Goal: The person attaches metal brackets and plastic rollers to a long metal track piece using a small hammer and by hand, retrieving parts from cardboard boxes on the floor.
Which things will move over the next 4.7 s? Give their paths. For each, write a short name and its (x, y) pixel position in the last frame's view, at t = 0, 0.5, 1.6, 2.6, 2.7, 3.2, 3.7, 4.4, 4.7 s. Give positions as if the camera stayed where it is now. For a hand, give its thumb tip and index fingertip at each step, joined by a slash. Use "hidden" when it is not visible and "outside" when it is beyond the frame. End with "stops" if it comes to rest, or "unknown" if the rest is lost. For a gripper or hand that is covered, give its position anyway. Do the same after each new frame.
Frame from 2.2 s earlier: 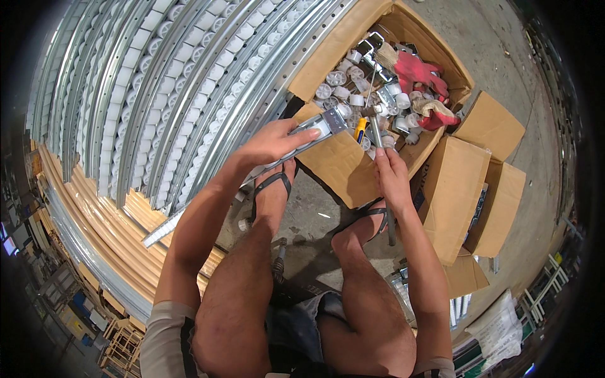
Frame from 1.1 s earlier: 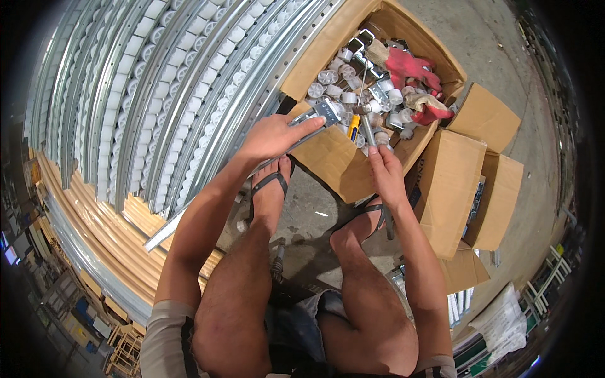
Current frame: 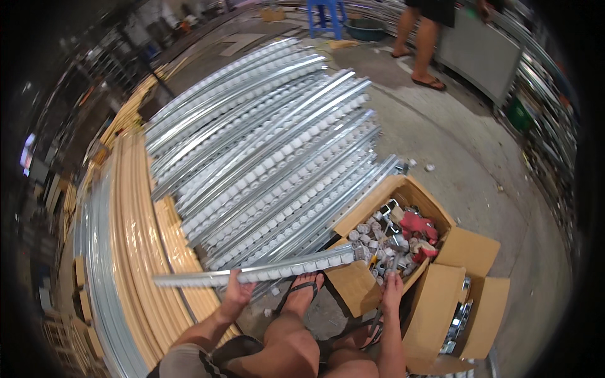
metal roller track with end bracket: (260, 272) (116, 163) hidden hidden hidden hidden hidden hidden hidden
metal roller track with white rollers: hidden hidden (284, 223) (301, 283) (294, 286) (286, 294) (291, 298) (296, 287) (294, 282)
small hammer with metal handle: (389, 288) hidden (388, 290) (388, 303) stops
left hand: (238, 266)/(245, 264) (119, 155)/(129, 159) (248, 282)/(248, 270) (253, 302)/(253, 288) (258, 299)/(258, 286) (270, 306)/(271, 293) (266, 309)/(264, 298) (249, 308)/(250, 294) (247, 303)/(250, 289)
right hand: (393, 272)/(387, 278) (398, 259)/(392, 265) (390, 273)/(383, 283) (401, 302)/(406, 300) (447, 307)/(448, 305) (478, 317)/(481, 320) (473, 330)/(477, 334) (486, 336)/(481, 336) (480, 334)/(476, 331)

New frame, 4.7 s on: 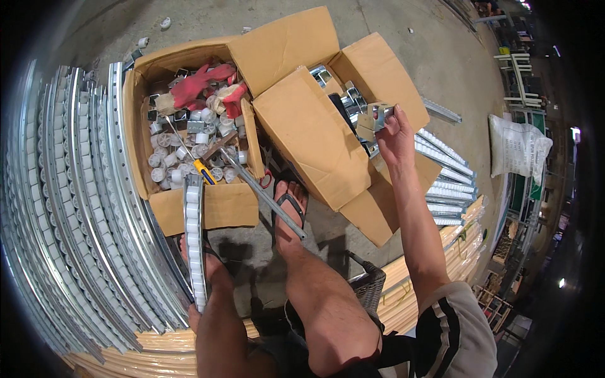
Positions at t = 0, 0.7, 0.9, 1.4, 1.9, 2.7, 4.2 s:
metal roller track with white rollers: (196, 248) (194, 238) (200, 228) (187, 230) (192, 230) (191, 231) (189, 234)
shiny metal mounting bracket: (375, 119) (237, 179) (220, 179) (205, 153) (192, 166) (192, 172) (189, 190)
left hand: (205, 307)/(191, 297) (211, 249)/(184, 230) (216, 230)/(190, 219) (203, 231)/(186, 219) (209, 240)/(193, 219) (210, 239)/(189, 226) (209, 219)/(185, 229)
right hand: (394, 103)/(385, 104) (273, 158)/(258, 164) (254, 180)/(235, 184) (211, 179)/(208, 139) (204, 191)/(191, 147) (203, 199)/(187, 157) (199, 213)/(176, 181)

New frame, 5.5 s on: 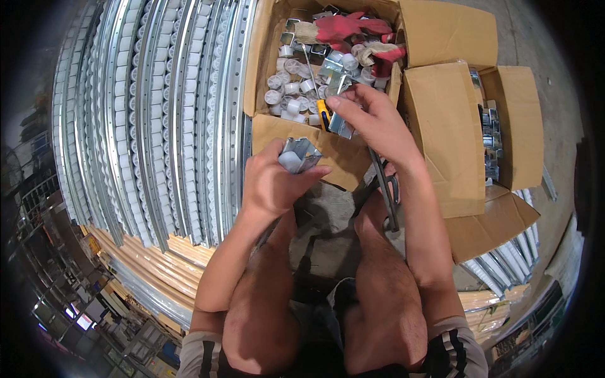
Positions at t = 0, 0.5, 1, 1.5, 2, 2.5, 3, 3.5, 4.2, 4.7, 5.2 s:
metal roller track with white rollers: (291, 164) (273, 168) (275, 170) (280, 158) (281, 163) (278, 162) (279, 156) (285, 146) (286, 151) (290, 155) (293, 158)
small hammer with metal handle: (376, 165) (365, 149) (372, 132) (347, 161) (364, 169) (356, 174) (368, 124) (360, 101) stops
shiny metal mounting bracket: (340, 106) (343, 122) (339, 118) (339, 118) (339, 118) (339, 118) (339, 118) (339, 111) (322, 89) (302, 107) (306, 109)
left hand: (318, 171)/(294, 154) (303, 149)/(295, 143) (301, 149)/(290, 135) (298, 148)/(288, 132) (300, 148)/(291, 132) (299, 147)/(294, 134) (301, 145)/(282, 129) (305, 145)/(280, 129) (309, 156)/(288, 135) (316, 165)/(292, 144) (320, 165)/(293, 148)
right hand: (329, 107)/(338, 106) (345, 140)/(361, 128) (375, 140)/(381, 127) (369, 171)/(369, 154) (367, 179)/(368, 156) (365, 183)/(367, 165) (377, 131)/(381, 122) (352, 118)/(359, 110) (332, 93)/(334, 93) (307, 116)/(317, 114) (316, 121)/(326, 113)

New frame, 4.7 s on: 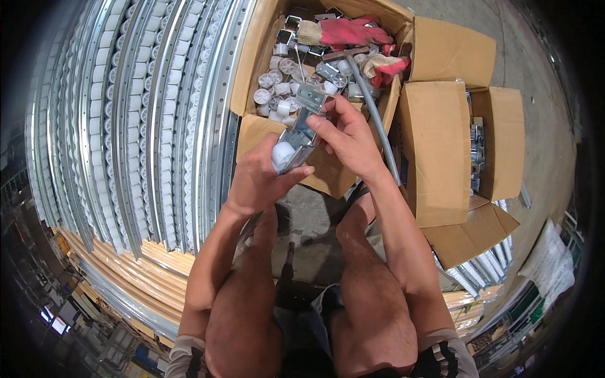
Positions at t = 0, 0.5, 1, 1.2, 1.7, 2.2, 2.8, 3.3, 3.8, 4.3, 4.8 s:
metal roller track with white rollers: (283, 161) (286, 164) (292, 165) (295, 165) (302, 161) (302, 160) (286, 150) (276, 138) (275, 138) (277, 138) (297, 144)
small hammer with metal handle: (376, 115) (376, 115) (376, 115) (376, 115) (376, 115) (376, 115) (376, 115) (377, 101) (373, 96) (385, 84) (344, 87)
shiny metal mounting bracket: (308, 112) (313, 114) (319, 117) (322, 118) (324, 121) (323, 119) (306, 110) (292, 99) (284, 107) (297, 100) (319, 112)
left hand: (311, 173)/(285, 148) (314, 173)/(287, 153) (314, 171)/(292, 151) (321, 172)/(295, 150) (339, 165)/(307, 127) (338, 156)/(309, 127) (313, 143)/(290, 116) (303, 133)/(276, 109) (302, 132)/(275, 109) (300, 132)/(277, 111) (320, 141)/(298, 121)
right hand: (308, 121)/(316, 119) (317, 127)/(327, 120) (321, 129)/(329, 121) (325, 130)/(332, 123) (328, 132)/(330, 120) (326, 133)/(326, 113) (345, 114)/(347, 98) (370, 99)/(371, 90) (396, 107)/(381, 79) (387, 92)/(377, 82) (321, 76)/(331, 85)

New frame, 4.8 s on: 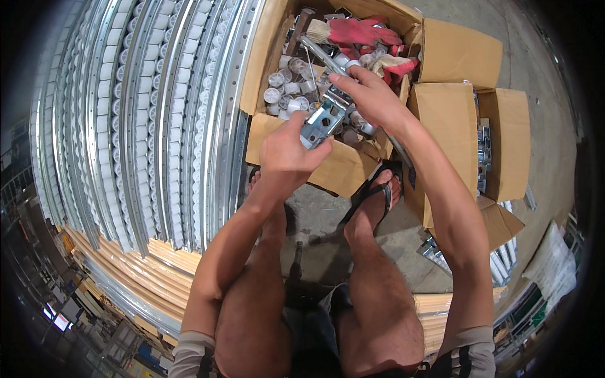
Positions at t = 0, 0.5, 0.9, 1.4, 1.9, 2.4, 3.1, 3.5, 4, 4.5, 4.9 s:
metal roller track with white rollers: (306, 144) (316, 145) (310, 142) (307, 141) (304, 135) (268, 185) (249, 198) (252, 202) (251, 199) (252, 198) (243, 180)
small hammer with metal handle: (354, 87) (352, 83) (427, 67) (416, 95) (417, 105) (429, 91) (429, 80) (407, 127) (409, 123) (406, 116) (379, 111)
shiny metal mounting bracket: (329, 112) (333, 117) (327, 109) (324, 111) (320, 109) (321, 105) (311, 109) (321, 118) (320, 120) (326, 120) (310, 72)
left hand: (330, 141)/(308, 121) (342, 140)/(315, 116) (335, 136)/(309, 113) (330, 137)/(306, 115) (321, 132)/(294, 111) (267, 225)/(247, 204) (241, 238)/(229, 227) (240, 232)/(228, 220) (238, 230)/(226, 216) (239, 229)/(228, 215) (240, 218)/(225, 205)
right hand: (331, 76)/(340, 85) (326, 84)/(348, 88) (423, 63)/(422, 78) (415, 107)/(416, 105) (417, 111)/(418, 105) (427, 96)/(433, 110) (413, 93)/(415, 98) (403, 129)/(412, 134) (402, 134)/(411, 138) (402, 123)/(410, 132) (382, 132)/(391, 117)

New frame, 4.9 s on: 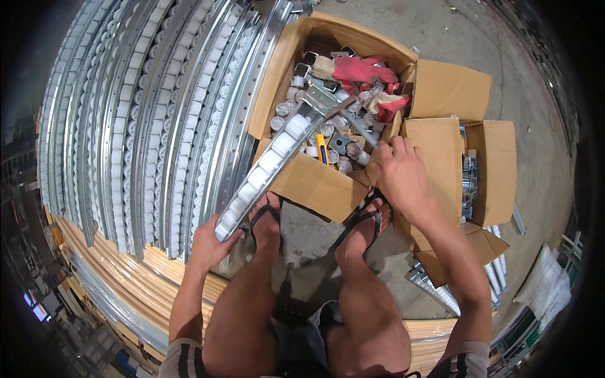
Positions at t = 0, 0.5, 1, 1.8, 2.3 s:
metal roller track with white rollers: (245, 198) (284, 205) (302, 205) (503, 213) (482, 236)
small hammer with metal handle: (373, 144) (390, 173) stops
shiny metal mounting bracket: (315, 104) (395, 114) (520, 116) (373, 234) (383, 251)
left hand: (239, 233)/(226, 220) (262, 235)/(248, 216) (368, 195)/(356, 159) (433, 201)/(417, 152) (442, 261)/(419, 232)
right hand: (375, 162)/(384, 149) (296, 222)/(283, 196) (318, 269)/(323, 261) (541, 211)/(528, 187) (509, 228)/(496, 211)

